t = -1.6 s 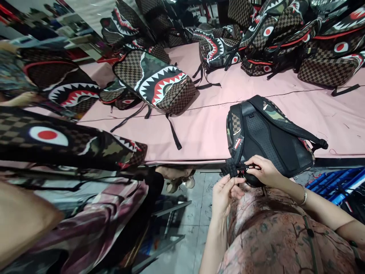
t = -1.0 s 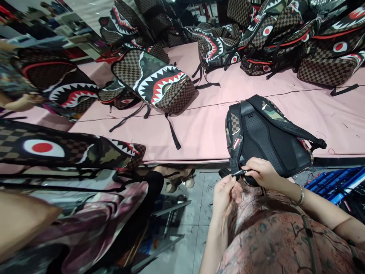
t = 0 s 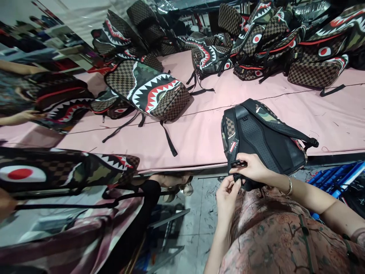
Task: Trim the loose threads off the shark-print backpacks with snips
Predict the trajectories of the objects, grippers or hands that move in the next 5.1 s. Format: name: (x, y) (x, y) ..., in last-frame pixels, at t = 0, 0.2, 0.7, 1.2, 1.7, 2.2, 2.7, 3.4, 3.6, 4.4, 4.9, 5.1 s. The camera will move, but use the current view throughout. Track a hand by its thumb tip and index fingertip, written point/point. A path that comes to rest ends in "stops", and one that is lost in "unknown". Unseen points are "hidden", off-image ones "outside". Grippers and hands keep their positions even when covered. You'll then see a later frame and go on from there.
red-handled thread snips: (241, 164) (239, 158) (245, 165) (244, 167) (242, 171) (229, 170) (236, 168) (236, 171) (238, 169) (243, 168) (243, 167) (246, 166)
left hand: (239, 182)/(240, 178) (237, 183)/(238, 177) (234, 182)/(233, 175) (232, 185)/(233, 179) (222, 182)/(218, 178) (213, 167)/(217, 161) (219, 171)/(211, 165) (223, 171)/(225, 175) (222, 169)/(226, 176) (234, 175)/(233, 173) (231, 172)/(229, 175) (228, 168)/(224, 178)
right hand: (230, 170)/(237, 168) (235, 162)/(234, 157) (245, 172)/(242, 169) (244, 172)/(244, 173) (237, 170)/(239, 170) (227, 169)/(225, 171) (230, 172)/(231, 172) (231, 174)/(231, 174) (232, 173)/(233, 172) (242, 170)/(241, 172) (242, 164)/(240, 167) (245, 166)/(242, 163)

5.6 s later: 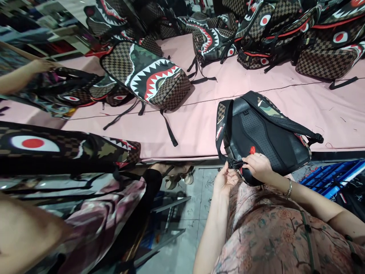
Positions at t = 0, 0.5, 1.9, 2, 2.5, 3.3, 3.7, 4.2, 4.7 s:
shark-print backpack with black padded back: (263, 135) (263, 135) (265, 141) (265, 141) (255, 153) (246, 151) (243, 153) (242, 152) (241, 156)
red-handled thread snips: (246, 159) (245, 160) (234, 143) (231, 143) (240, 167) (242, 163) (235, 156) (235, 153) (225, 142)
left hand: (228, 163)/(226, 171) (227, 162)/(228, 169) (234, 178)/(237, 175) (234, 181)/(238, 180) (223, 167)/(221, 162) (221, 163)/(220, 157) (220, 164)/(221, 156) (218, 164)/(220, 157) (215, 170)/(214, 159)
right hand: (243, 166)/(242, 161) (242, 164)/(240, 163) (227, 140)/(230, 141) (225, 141)/(232, 143) (233, 168)/(238, 168) (236, 153)/(239, 155) (228, 160)/(233, 158) (228, 157)/(233, 156) (222, 150)/(224, 146)

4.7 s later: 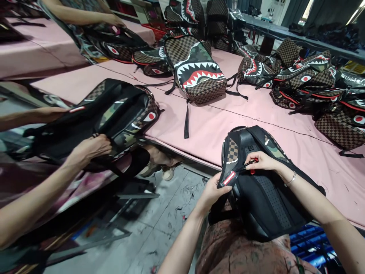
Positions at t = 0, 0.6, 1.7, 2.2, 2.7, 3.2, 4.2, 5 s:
red-handled thread snips: (252, 163) (248, 159) (239, 167) (244, 151) (241, 155) (241, 159) (263, 170) (296, 176)
left hand: (233, 187)/(232, 174) (233, 185)/(233, 172) (236, 186)/(235, 173) (231, 183)/(231, 171) (232, 183)/(233, 172) (236, 187)/(237, 170) (256, 184)/(250, 166) (223, 174)/(226, 175)
right hand: (248, 169)/(248, 166) (244, 167)/(244, 163) (237, 177)/(236, 172) (242, 161)/(240, 156) (241, 165)/(238, 161) (242, 169)/(239, 165) (260, 175)/(258, 170) (294, 177)/(293, 169)

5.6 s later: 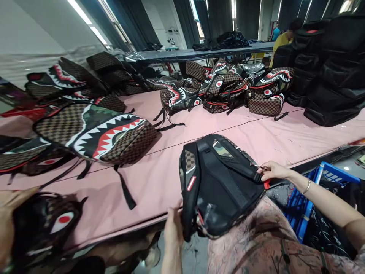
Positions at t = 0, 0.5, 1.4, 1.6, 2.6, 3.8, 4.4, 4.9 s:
shark-print backpack with black padded back: (221, 183) (214, 182) (216, 183) (216, 182) (217, 183) (215, 181) stops
red-handled thread snips: (265, 176) (238, 207) (237, 193) (239, 194) (244, 212) (237, 190) (244, 198) (242, 189)
left hand: (176, 203)/(188, 201) (223, 208)/(221, 199) (221, 204)/(223, 207) (221, 203)/(224, 207) (226, 192)/(221, 204) (219, 188)/(218, 196) (216, 186)/(218, 192) (234, 207)/(235, 200)
right hand: (262, 180)/(258, 175) (228, 217)/(231, 206) (240, 194)/(238, 191) (236, 196)/(238, 195) (239, 217)/(239, 216) (238, 192)/(237, 189) (239, 206)/(237, 193) (232, 190)/(239, 193)

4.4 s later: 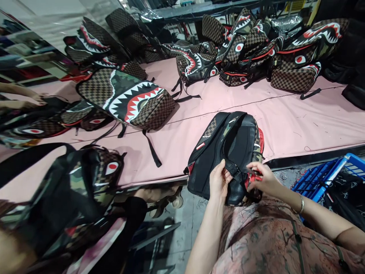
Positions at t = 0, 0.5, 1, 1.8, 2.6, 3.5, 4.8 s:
red-handled thread snips: (253, 176) (252, 168) (244, 181) (233, 179) (242, 163) (250, 165) (246, 171)
left hand: (227, 160)/(227, 166) (242, 182)/(244, 176) unknown
right hand: (247, 182)/(247, 170) (242, 167)/(249, 170) (242, 183)/(246, 185) (236, 179)/(233, 179) (229, 167)/(237, 169) (247, 166)/(244, 163) (238, 175)/(238, 175)

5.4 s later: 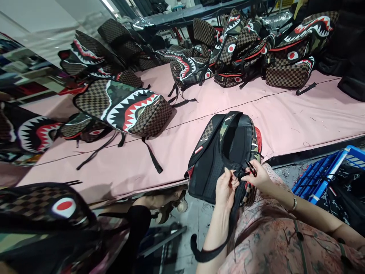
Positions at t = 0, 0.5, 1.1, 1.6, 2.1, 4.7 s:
shark-print backpack with black padded back: (225, 156) (224, 156) (225, 156) (224, 157) (223, 161) (213, 159)
red-handled thread snips: (251, 169) (258, 169) (255, 167) (254, 172) (257, 138) (251, 117)
left hand: (231, 170)/(235, 175) (243, 178)/(242, 175) (240, 176)/(239, 178) (234, 170)/(230, 181) (222, 184)/(226, 186) unknown
right hand: (241, 178)/(247, 173) (258, 172)/(253, 169) (254, 170)/(251, 168) (254, 175)/(251, 172) (251, 138)/(253, 136) (237, 118)/(240, 96)

